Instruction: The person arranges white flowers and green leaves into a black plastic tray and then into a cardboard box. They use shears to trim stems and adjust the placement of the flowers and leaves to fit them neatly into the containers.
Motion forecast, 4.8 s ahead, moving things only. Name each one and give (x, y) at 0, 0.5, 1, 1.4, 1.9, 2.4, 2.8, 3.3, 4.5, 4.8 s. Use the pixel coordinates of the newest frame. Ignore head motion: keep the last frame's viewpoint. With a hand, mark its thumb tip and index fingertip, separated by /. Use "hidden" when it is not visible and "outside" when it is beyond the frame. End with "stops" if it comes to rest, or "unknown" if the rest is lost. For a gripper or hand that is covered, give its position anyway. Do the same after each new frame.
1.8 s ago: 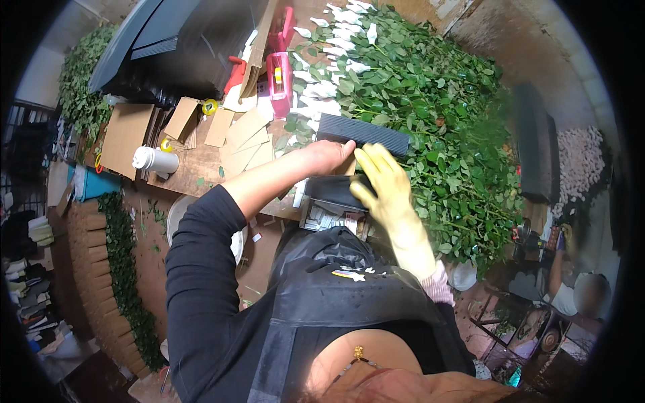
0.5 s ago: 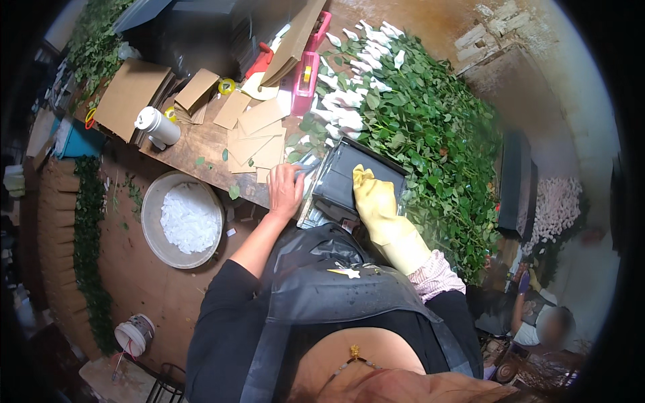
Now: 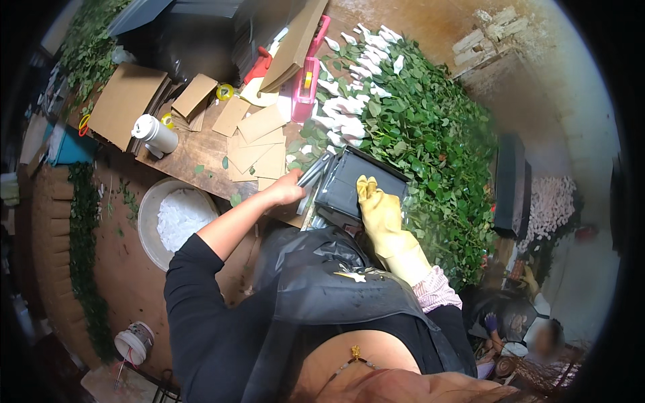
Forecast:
black stapler: (314, 170) (322, 178) (300, 198) (305, 204) (305, 190) (321, 155) (313, 158) (386, 202) (404, 226) (351, 183)
left hand: (300, 193)/(302, 177) (298, 187)/(305, 177) (289, 188)/(290, 181) (306, 191)/(307, 184) (307, 172)/(309, 167) (318, 143)/(320, 140) (300, 152)/(305, 144) (359, 220)/(371, 178) (367, 216)/(383, 193) (343, 198)/(338, 172)
right hand: (363, 189)/(367, 189) (363, 189)/(369, 185) (364, 190)/(374, 189) (364, 187)/(376, 184) (366, 190)/(374, 186) (369, 194)/(370, 184) (367, 197)/(364, 178) (374, 223)/(391, 195) (394, 243)/(404, 230) (369, 224)/(388, 190)

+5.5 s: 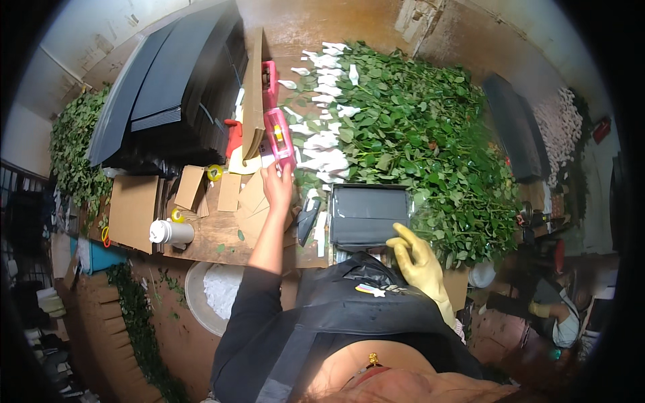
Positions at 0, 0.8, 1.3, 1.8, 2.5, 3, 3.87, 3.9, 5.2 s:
rose bouquet in black corrugated wrap: (369, 215) (369, 215) (367, 213) (369, 212) (369, 212) (369, 212) (349, 212) (346, 213) (403, 235)
left hand: (290, 168)/(279, 163) (281, 164)/(276, 169) (353, 203)/(341, 213) (297, 180)/(285, 180) (283, 216)/(292, 219) (284, 165)/(281, 172) (402, 171)/(412, 159) (401, 172)/(411, 159) (333, 190)/(369, 201)
right hand: (399, 249)/(402, 226) (408, 249)/(409, 226) (405, 245)/(403, 226) (394, 241)/(390, 225) (289, 205)/(282, 212) (287, 211)/(280, 222) (379, 241)/(367, 251) (376, 243)/(365, 252) (445, 285)/(457, 262)

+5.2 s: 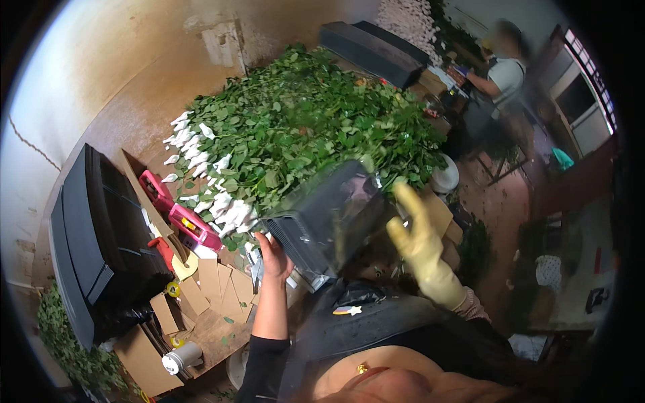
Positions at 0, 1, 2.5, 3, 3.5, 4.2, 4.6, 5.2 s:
rose bouquet in black corrugated wrap: (328, 222) (510, 298) (455, 314) (440, 295) (440, 295) (440, 295) hidden hidden
large brown corrugated cardboard sheet: hidden (415, 198) (415, 198) (415, 198) (416, 203) (471, 255) (411, 230) (318, 219)
left hand: (252, 233)/(289, 217) (508, 255)/(506, 256) (297, 301)/(290, 297) (287, 326)/(286, 325) (319, 336)/(315, 337) (422, 266)/(427, 253) (358, 261)/(356, 261) (291, 259)/(307, 266)
right hand: (392, 230)/(389, 203) (518, 313)/(512, 301) (459, 327)/(451, 331) (416, 294)/(421, 292) (432, 231)/(429, 230) (494, 262)/(495, 243) (465, 209)/(446, 197) (323, 180)/(318, 177)

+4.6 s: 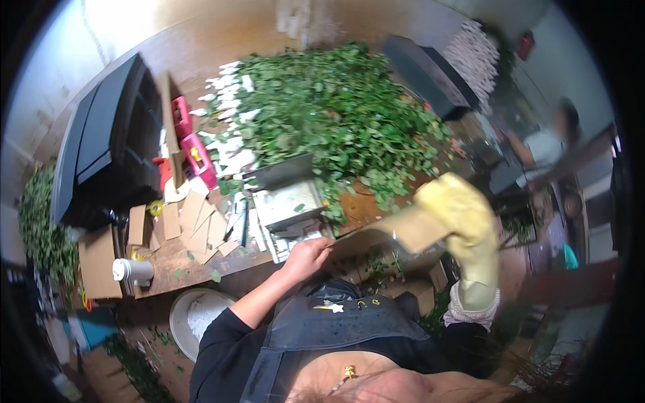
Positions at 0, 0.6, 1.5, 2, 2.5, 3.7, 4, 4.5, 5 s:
large brown corrugated cardboard sheet: (388, 232) (305, 183) (301, 200) (289, 205) (300, 199) (299, 191) (298, 210) (294, 209) (285, 213)
small cardboard divider card: (192, 211) (192, 211) (192, 211) (192, 211) (192, 211) (200, 221) (204, 188) (279, 216) (280, 219)
left hand: (330, 250)/(329, 249) (268, 217)/(279, 229) (291, 206)/(283, 206) (299, 220)/(287, 191) (298, 219)/(287, 190) (290, 206)/(284, 192) (294, 214)/(287, 198) (274, 231)/(270, 215) (280, 235)/(275, 218)
right hand: (447, 227)/(431, 203) (321, 143)/(318, 139) (292, 159)/(298, 158) (277, 174)/(273, 167) (284, 195)/(270, 169) (207, 213)/(204, 209) (220, 206)/(206, 200) (289, 214)/(295, 217) (288, 180)/(282, 179)

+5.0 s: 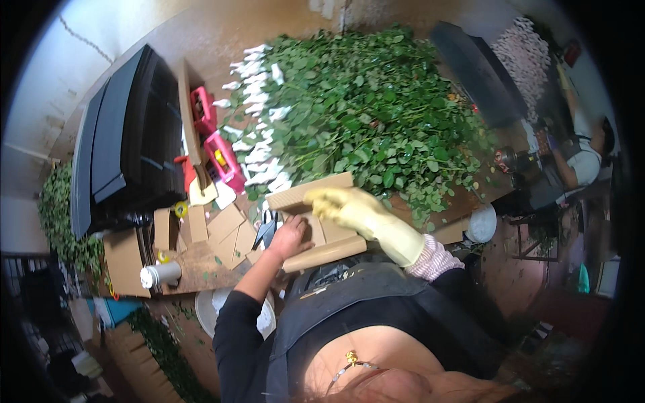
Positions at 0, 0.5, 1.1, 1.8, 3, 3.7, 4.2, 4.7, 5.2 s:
leafy rose with white-netted bud: hidden (336, 112) (367, 158) (351, 231) (353, 229) (354, 234) (354, 231) stops
leafy rose with white-netted bud: hidden hidden hidden hidden (335, 167) (323, 143) (311, 154) (358, 210) (353, 212)
left hand: (311, 242)/(307, 225) (310, 245)/(306, 224) (315, 244)/(307, 220) (308, 247)/(309, 233) (311, 242)/(315, 231) (309, 244)/(315, 235) (309, 235)/(310, 224) (310, 234)/(306, 215) (310, 226)/(306, 220)
right hand: (324, 200)/(318, 197) (381, 108)/(373, 99) (428, 177)/(428, 163) (393, 201)/(395, 189) (357, 153)/(355, 150) (353, 115)/(352, 109) (411, 152)/(396, 146) (427, 194)/(419, 190) (371, 124)/(369, 122)

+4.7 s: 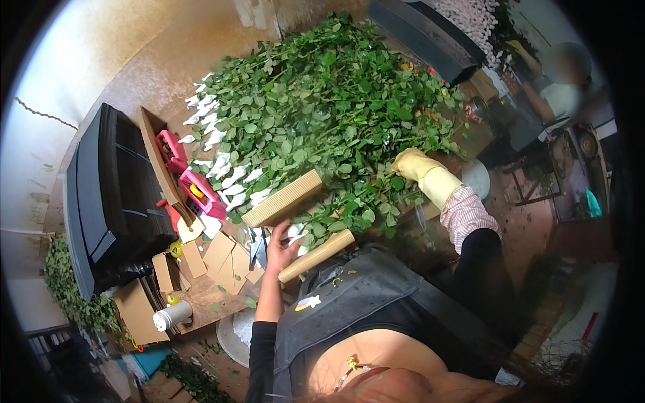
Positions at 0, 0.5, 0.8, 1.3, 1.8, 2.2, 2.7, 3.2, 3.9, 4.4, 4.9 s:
leafy rose with white-netted bud: hidden (289, 151) (272, 159) (331, 203) (337, 209) (331, 209) (335, 207) (337, 211) (336, 207) stops
leafy rose with white-netted bud: hidden hidden hidden hidden (312, 155) (281, 134) (297, 130) hidden hidden hidden hidden
leafy rose with white-netted bud: hidden hidden hidden hidden hidden hidden hidden (327, 149) (327, 141) (320, 133) (358, 53)
right hand: (404, 169)/(395, 168) (326, 118)/(324, 117) (355, 132)/(344, 133) (371, 189)/(370, 187) (350, 131)/(350, 127) (337, 119)/(336, 112) (346, 141)/(346, 132) (387, 166)/(392, 160) (383, 144)/(384, 138) (358, 130)/(356, 119) (406, 88)/(394, 82)

